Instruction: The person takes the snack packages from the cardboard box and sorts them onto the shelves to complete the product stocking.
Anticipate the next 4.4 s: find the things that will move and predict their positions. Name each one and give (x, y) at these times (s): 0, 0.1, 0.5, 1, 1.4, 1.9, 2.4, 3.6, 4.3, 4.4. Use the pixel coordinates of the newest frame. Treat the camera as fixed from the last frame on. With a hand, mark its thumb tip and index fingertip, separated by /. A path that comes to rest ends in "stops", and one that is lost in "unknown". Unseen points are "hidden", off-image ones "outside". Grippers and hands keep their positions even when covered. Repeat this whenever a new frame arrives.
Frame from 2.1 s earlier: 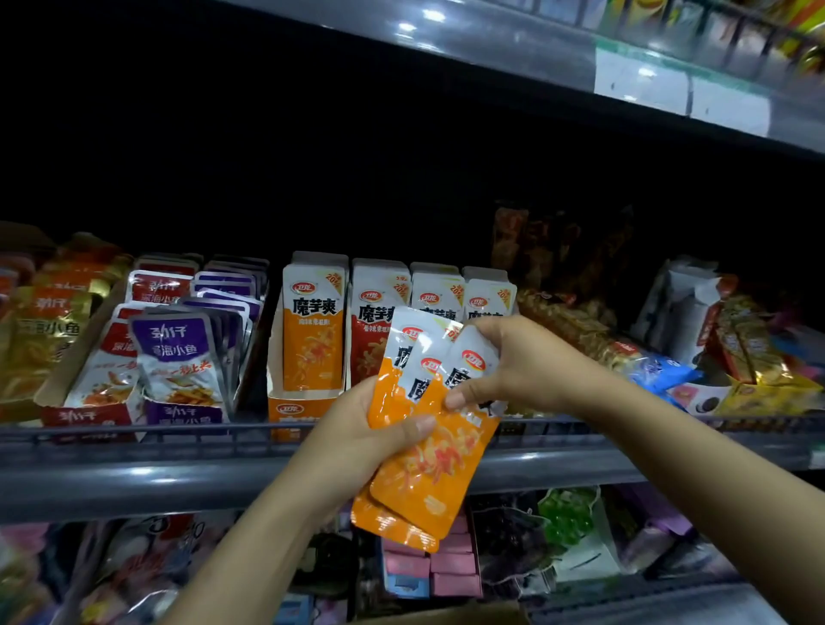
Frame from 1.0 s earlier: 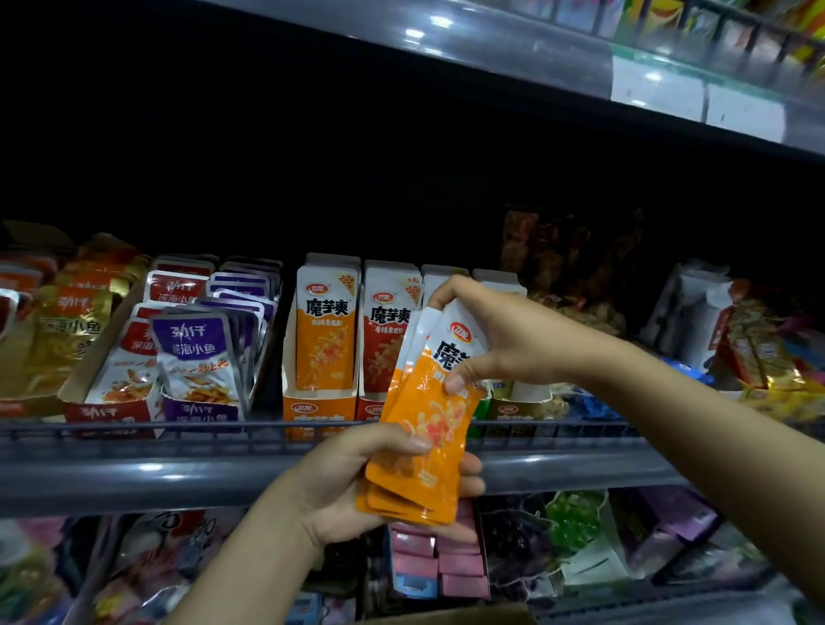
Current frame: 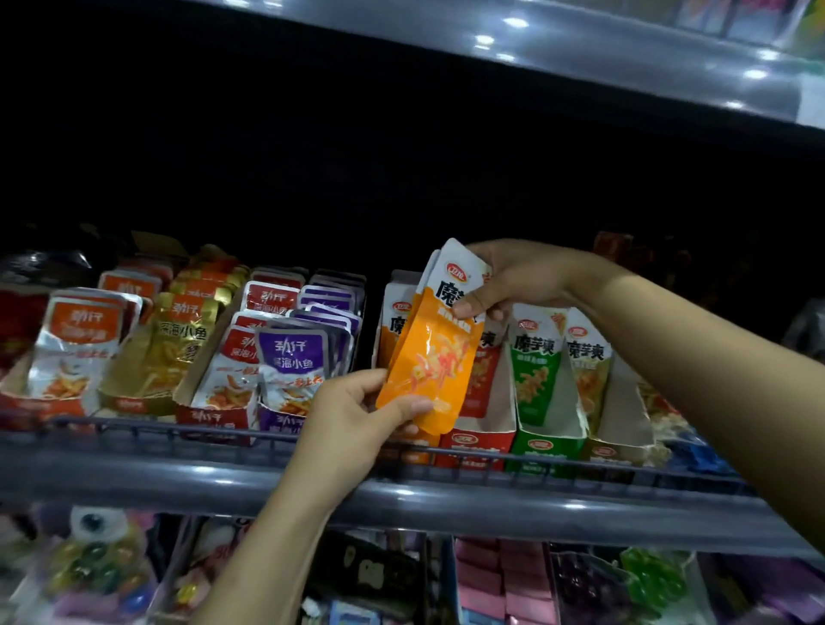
stack of orange snack packets: (436, 340) (429, 335) (432, 314) (406, 352) stops
left hand: (429, 400)/(429, 392) (419, 387)/(423, 377) (395, 384)/(379, 345) (402, 436)/(406, 397) (400, 436)/(403, 400) (453, 563)/(459, 509) outside outside outside outside
right hand: (455, 317)/(448, 296) (449, 313)/(452, 301) (440, 301)/(452, 286) (408, 335)/(399, 274) (406, 332)/(405, 258) (506, 521)/(502, 470) outside outside outside outside

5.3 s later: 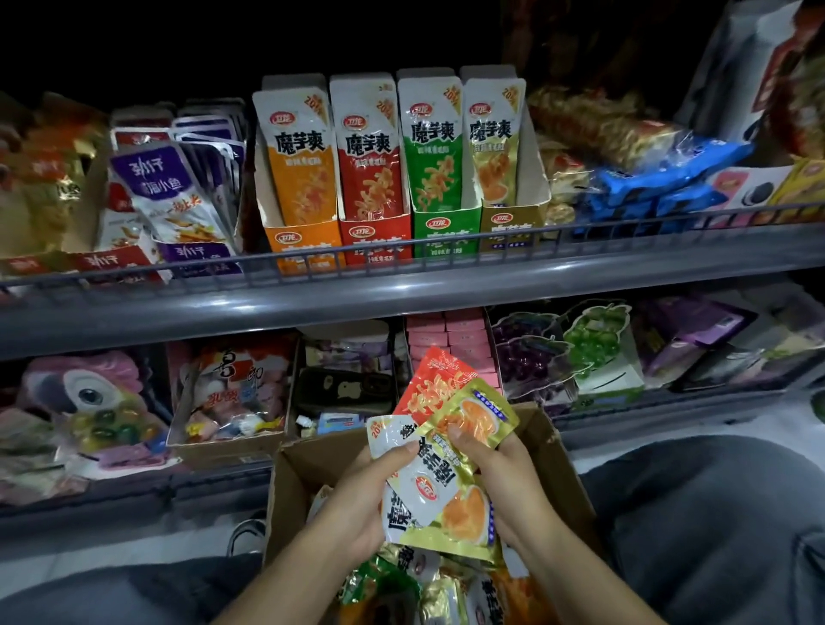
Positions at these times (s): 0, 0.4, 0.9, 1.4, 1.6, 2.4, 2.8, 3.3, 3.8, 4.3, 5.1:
pair of gold snack packets: (449, 474) (434, 486) (423, 479) (440, 484) (479, 420) (455, 414) (467, 381) (469, 244) (503, 86) (497, 145) (474, 110)
pair of red snack packets: (433, 387) (428, 391) (408, 390) (397, 391) (380, 399) (414, 435) (440, 434) (419, 319) (422, 272) (425, 257) (407, 275)
orange snack packet: hidden hidden hidden hidden hidden hidden hidden hidden (388, 314) (380, 305) (350, 310)
left hand: (422, 450)/(426, 434) (412, 452)/(413, 436) (395, 432)/(395, 423) (375, 417)/(378, 409) (366, 420)/(363, 411) (429, 413)/(429, 401) (448, 388)/(448, 365) (401, 288)/(401, 275) (404, 255)/(404, 239) (405, 251)/(407, 234) (398, 257)/(393, 214)
right hand: (441, 428)/(448, 410) (433, 453)/(453, 373) (416, 469)/(454, 420) (434, 481)/(451, 470) (481, 413)/(496, 425) (450, 399)/(461, 376) (454, 365)/(475, 353) (455, 219)/(459, 188) (496, 68)/(511, 22) (509, 111)/(493, 71) (408, 220)/(394, 208)

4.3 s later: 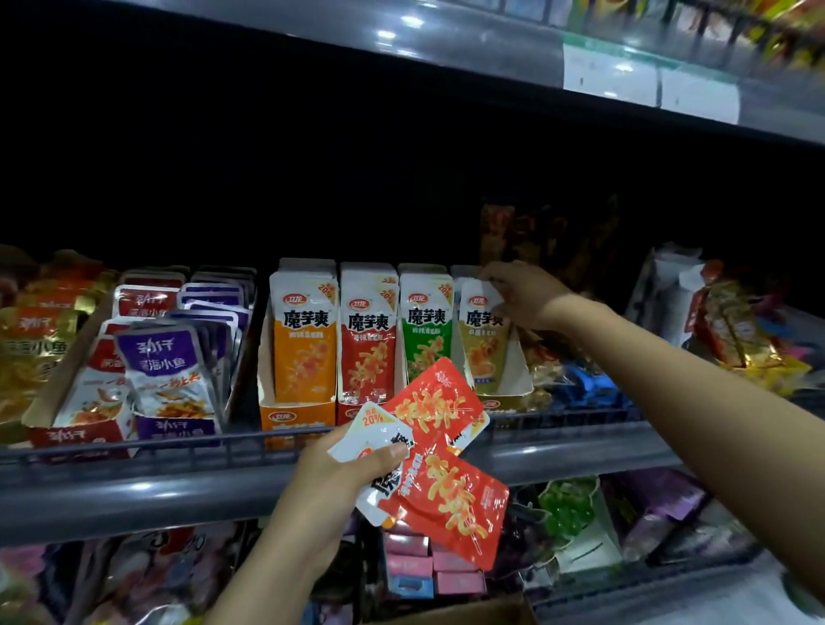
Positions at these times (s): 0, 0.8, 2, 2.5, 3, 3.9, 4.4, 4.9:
pair of gold snack packets: (483, 334) (478, 317) stops
pair of red snack packets: (428, 461) (414, 487) (397, 450) (396, 396) (370, 312) (371, 338) (371, 373) (371, 373)
orange snack packet: (376, 509) (349, 521) (322, 471) (327, 444) (313, 444) (319, 450) (291, 418) (314, 362)
left hand: (407, 449)/(407, 428) (404, 466)/(399, 414) (378, 468)/(377, 429) (349, 423)/(355, 412) (315, 401)/(331, 391) (321, 409)/(334, 398) (279, 380)/(292, 380) (279, 389)/(279, 384)
right hand: (493, 307)/(480, 274) (416, 428)/(399, 405) (373, 443)/(387, 424) (362, 343)/(372, 343) (356, 266)/(383, 238) (370, 330)/(353, 258) (323, 435)/(329, 433) (329, 320)/(335, 317)

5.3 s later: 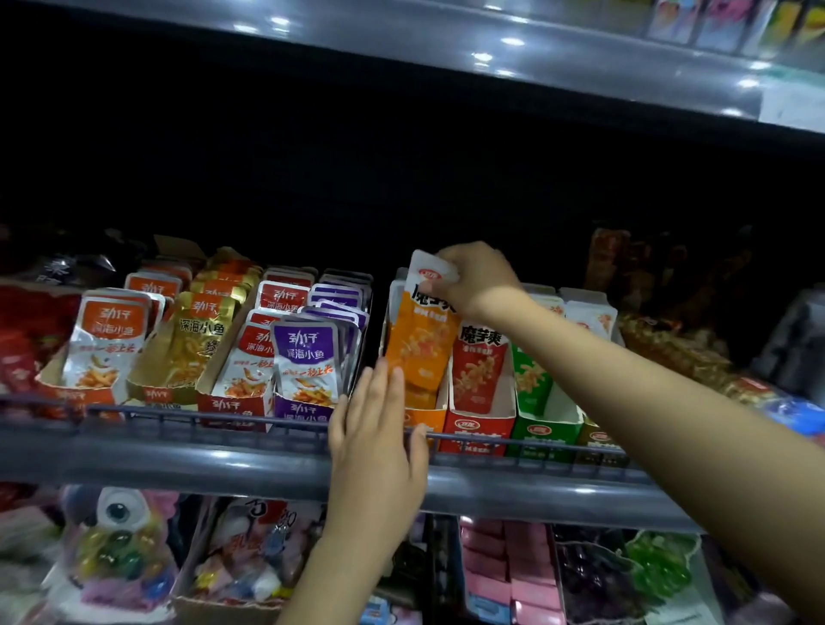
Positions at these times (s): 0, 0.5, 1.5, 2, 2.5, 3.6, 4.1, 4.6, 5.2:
orange snack packet: (423, 329) (414, 349) (422, 347) stops
orange snack packet: hidden hidden hidden hidden hidden outside (473, 603) (431, 580) (474, 618)
left hand: (422, 410)/(390, 350) (427, 429)/(406, 367) outside outside outside outside outside (482, 621)/outside outside
right hand: (417, 275)/(428, 253) (406, 331)/(404, 267) outside outside outside outside outside outside outside

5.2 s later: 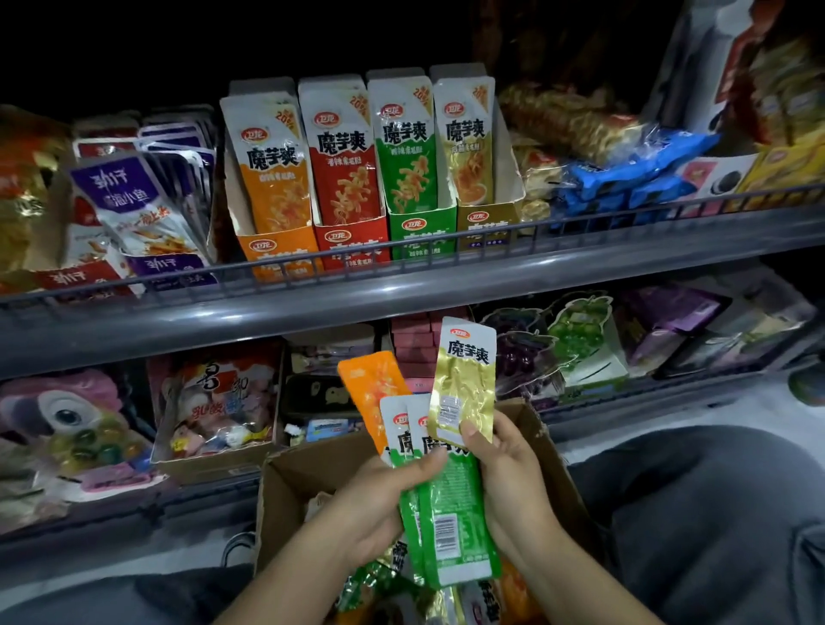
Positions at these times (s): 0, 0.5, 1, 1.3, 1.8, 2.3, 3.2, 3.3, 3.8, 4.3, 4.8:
gold snack packet: (464, 383) (448, 398) (404, 405) (447, 438) (493, 309) (492, 58) (420, 61) stops
pair of green snack packets: (441, 494) (384, 460) (409, 448) (417, 493) (415, 349) (396, 268) (388, 263) (390, 267) (432, 237) (404, 232) (404, 239)
orange snack packet: (375, 393) (332, 371) (327, 371) (368, 367) (382, 243) (327, 179) (329, 165) (328, 162) (306, 173) (341, 180) (348, 176)
left hand: (463, 446)/(446, 443) (399, 429)/(416, 439) (416, 394)/(438, 413) (451, 439)/(453, 425) (463, 317)/(456, 306) (408, 220)/(427, 224) (405, 220)/(421, 219) (400, 219)/(421, 219) (394, 180)/(395, 204) (408, 245)/(422, 223) (382, 179)/(438, 218)
right hand: (460, 426)/(454, 407) (477, 419)/(468, 394) (455, 425)/(421, 428) (464, 408)/(459, 376) (489, 292)/(507, 259) (512, 30)/outside (411, 174)/(398, 163) (411, 193)/(400, 171) (448, 155)/(461, 143) (419, 111)/(407, 133) (423, 132)/(424, 143)

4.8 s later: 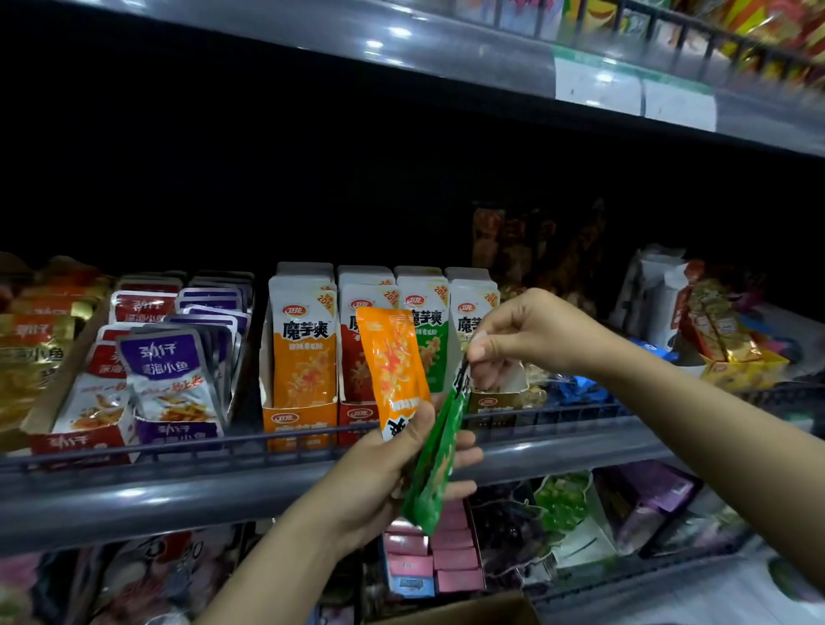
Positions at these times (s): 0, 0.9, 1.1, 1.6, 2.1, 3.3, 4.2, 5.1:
pair of green snack packets: (441, 445) (435, 413) (440, 363) (435, 320) (425, 343) (424, 326) stops
orange snack packet: (396, 381) (368, 375) (362, 371) (359, 380) (356, 382) (333, 348) (301, 345) (297, 348)
left hand: (446, 413)/(463, 414) (433, 430)/(439, 406) (419, 397)/(427, 388) (390, 390)/(400, 382) (384, 388)/(398, 379) (314, 367)/(302, 355) (321, 407)/(296, 346) (335, 486)/(334, 431)
right hand: (464, 353)/(462, 358) (437, 385)/(432, 362) (445, 346)/(441, 312) (428, 292)/(431, 249) (432, 316)/(422, 281) (374, 296)/(369, 293) (302, 327)/(298, 271) (365, 404)/(367, 360)

